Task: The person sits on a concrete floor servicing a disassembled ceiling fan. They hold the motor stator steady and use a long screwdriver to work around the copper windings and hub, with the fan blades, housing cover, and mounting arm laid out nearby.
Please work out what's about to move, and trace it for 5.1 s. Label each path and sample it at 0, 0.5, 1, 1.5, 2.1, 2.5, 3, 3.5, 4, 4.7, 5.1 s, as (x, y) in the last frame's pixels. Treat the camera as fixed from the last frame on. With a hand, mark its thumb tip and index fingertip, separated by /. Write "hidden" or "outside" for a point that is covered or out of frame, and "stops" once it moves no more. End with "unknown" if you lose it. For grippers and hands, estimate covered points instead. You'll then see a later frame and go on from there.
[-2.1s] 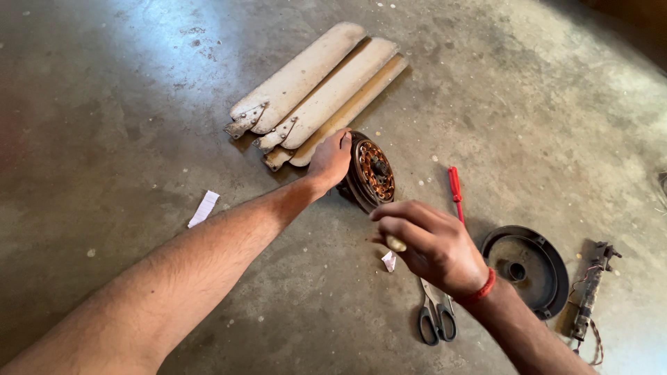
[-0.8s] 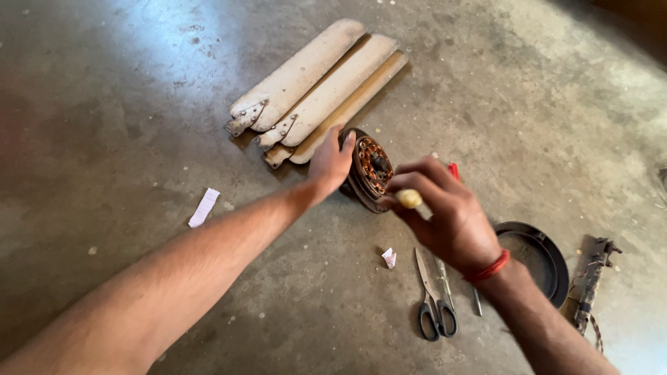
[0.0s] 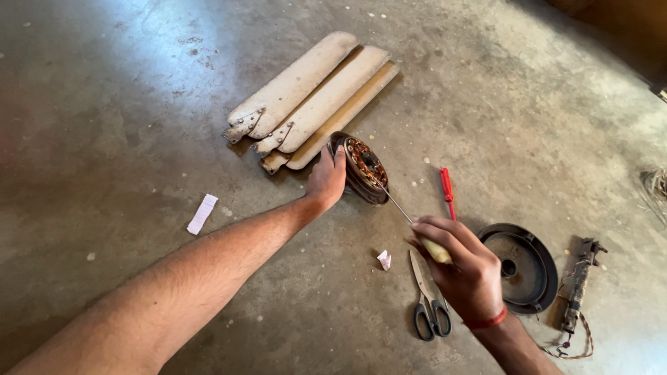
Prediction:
long yellow-handled screwdriver: (411, 221) (397, 217) (388, 218) (381, 225) (409, 229) (430, 215) (425, 213) (416, 221) (414, 225) (453, 196) (392, 256)
left hand: (340, 149)/(332, 149) (339, 150)/(330, 150) (338, 150)/(330, 153) (336, 150)/(330, 154) (331, 148)/(330, 153) (330, 146)/(327, 153) (332, 147)/(329, 153) (332, 150)/(332, 159) (333, 149)/(335, 157) (337, 151)/(336, 156) (341, 172)/(335, 166)
right hand: (410, 243)/(415, 227) (394, 241)/(398, 225) (398, 243)/(388, 227) (396, 257)/(382, 241) (410, 253)/(414, 240) (436, 232)/(439, 220) (425, 234)/(425, 218) (421, 249)/(418, 234) (420, 253)/(415, 239) (466, 207)/(463, 199) (395, 261)/(392, 247)

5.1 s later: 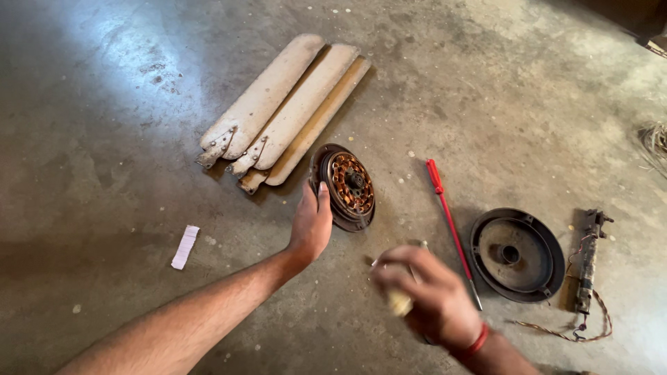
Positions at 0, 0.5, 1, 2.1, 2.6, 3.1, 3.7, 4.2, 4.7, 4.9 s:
round fan motor with copper windings: (346, 187) (345, 193) (347, 199) (349, 207) (350, 205) (349, 201) stops
long yellow-handled screwdriver: (386, 281) (372, 264) (415, 216) (246, 186) (261, 180) (254, 154) (315, 127) (310, 123) (303, 125) (296, 126)
left hand: (322, 185)/(317, 179) (316, 162)/(301, 152) (324, 162)/(331, 166) (314, 164)/(316, 161) (320, 164)/(324, 162) (325, 167)/(332, 168) (319, 164)/(327, 163) stops
right hand: (390, 286)/(383, 271) (373, 296)/(370, 283) (410, 225)/(412, 212) (238, 203)/(245, 181) (239, 196)/(246, 175) (226, 158)/(252, 145) (298, 109)/(317, 103) (286, 100)/(309, 100) (276, 102)/(297, 101) (265, 107)/(287, 102)

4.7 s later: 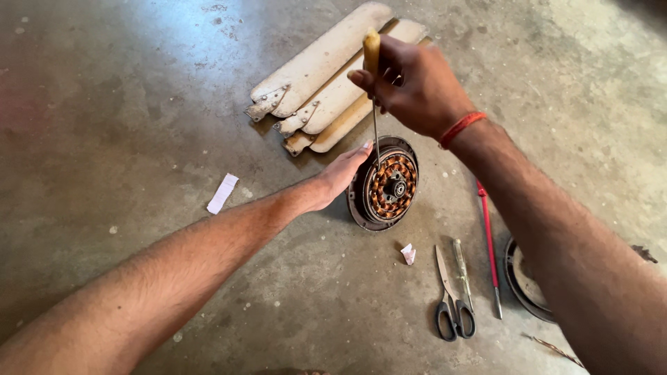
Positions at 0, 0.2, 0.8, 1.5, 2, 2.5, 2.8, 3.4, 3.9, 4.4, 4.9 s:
long yellow-handled screwdriver: (374, 104) (365, 104) (354, 107) (342, 108) (389, 86) (426, 122) (423, 114) (358, 117) (372, 105) (420, 95) (405, 87)
left hand: (368, 146)/(376, 148) (367, 146)/(373, 147) (367, 145)/(377, 145) (367, 144)/(376, 145) (367, 143)/(373, 142) (380, 131)/(384, 139) (381, 129)/(385, 137) (377, 135)/(386, 147) (377, 132)/(383, 143) stops
right hand: (354, 76)/(374, 78) (340, 78)/(361, 77) (323, 81)/(343, 77) (305, 82)/(322, 77) (377, 67)/(389, 63) (425, 112)/(429, 106) (419, 107)/(425, 100) (330, 106)/(349, 97) (353, 93)/(365, 83) (421, 67)/(428, 66) (399, 51)/(405, 54)

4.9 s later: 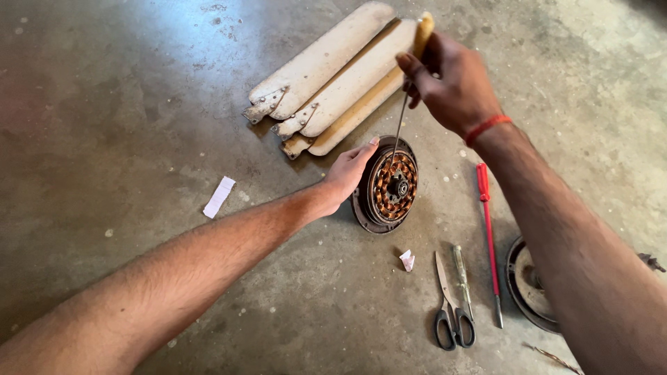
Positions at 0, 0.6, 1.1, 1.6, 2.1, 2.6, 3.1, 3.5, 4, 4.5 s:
round fan motor with copper windings: (389, 185) (388, 184) (386, 185) (384, 189) (376, 195) stops
long yellow-handled screwdriver: (406, 97) (397, 92) (394, 94) (400, 95) (448, 111) (414, 107) (407, 104) (400, 99) (451, 109) (436, 113)
left hand: (375, 142)/(382, 150) (374, 144)/(384, 153) (372, 144)/(383, 158) (370, 145)/(379, 156) (357, 155)/(369, 163) (360, 156)/(372, 162) (359, 154)/(371, 161) (358, 154)/(370, 161) (355, 155)/(370, 163) (352, 157)/(366, 164)
right hand: (401, 60)/(408, 62) (386, 61)/(394, 66) (381, 58)/(389, 63) (398, 48)/(402, 60) (467, 66)/(466, 79) (417, 63)/(421, 70) (406, 61)/(412, 67) (396, 55)/(400, 64) (467, 63)/(469, 74) (450, 69)/(448, 82)

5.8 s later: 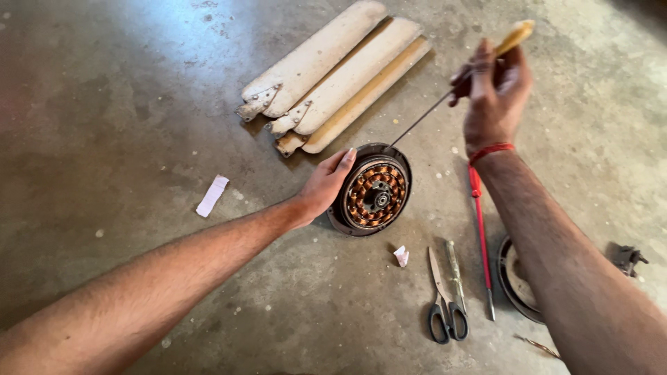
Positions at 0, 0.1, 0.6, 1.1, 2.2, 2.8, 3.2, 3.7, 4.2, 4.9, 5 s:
long yellow-handled screwdriver: (455, 89) (447, 90) (419, 96) (402, 90) (439, 69) (405, 92) (391, 92) (369, 94) (365, 92) (372, 85) (363, 77)
left hand: (352, 153)/(364, 159) (353, 154)/(364, 159) (351, 155)/(356, 153) (351, 154)/(359, 158) (357, 150)/(367, 159) (358, 149)/(369, 158) (357, 150)/(366, 158) (356, 150)/(364, 159) (356, 149)/(363, 160) (346, 152)/(352, 159) (342, 153)/(348, 158)
right hand: (484, 45)/(477, 54) (473, 47)/(467, 57) (434, 45)/(428, 57) (402, 42)/(401, 54) (455, 18)/(445, 43) (408, 55)/(409, 66) (389, 58)/(390, 64) (357, 48)/(363, 64) (350, 50)/(358, 68) (361, 51)/(361, 67) (349, 53)/(350, 65)

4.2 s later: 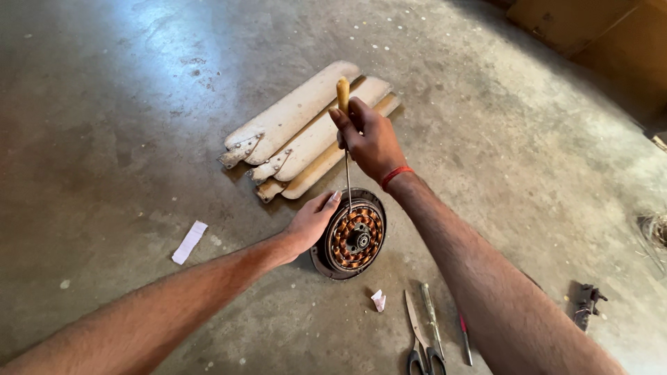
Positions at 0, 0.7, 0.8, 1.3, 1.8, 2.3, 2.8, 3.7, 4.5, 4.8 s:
round fan motor with copper windings: (351, 235) (345, 239) (341, 239) (320, 242) (321, 249) (307, 256) (307, 254) (306, 250) stops
long yellow-handled screwdriver: (346, 147) (352, 141) (344, 134) (297, 135) (407, 170) (388, 192) (362, 173) (349, 162) (362, 159) (380, 169)
left hand: (338, 196)/(344, 205) (328, 199)/(335, 204) (325, 200)/(330, 204) (301, 202)/(308, 202) (310, 202)/(303, 218) (303, 210)/(287, 221) (308, 207)/(300, 211) (307, 200)/(304, 211) (307, 200)/(307, 208) (310, 200)/(313, 201)
right hand: (332, 112)/(339, 126) (342, 113)/(341, 125) (331, 115)/(332, 123) (276, 92)/(285, 96) (419, 138)/(414, 150) (409, 159)/(403, 169) (372, 141)/(374, 149) (355, 122)/(360, 125) (368, 126)/(369, 134) (392, 139)/(392, 146)

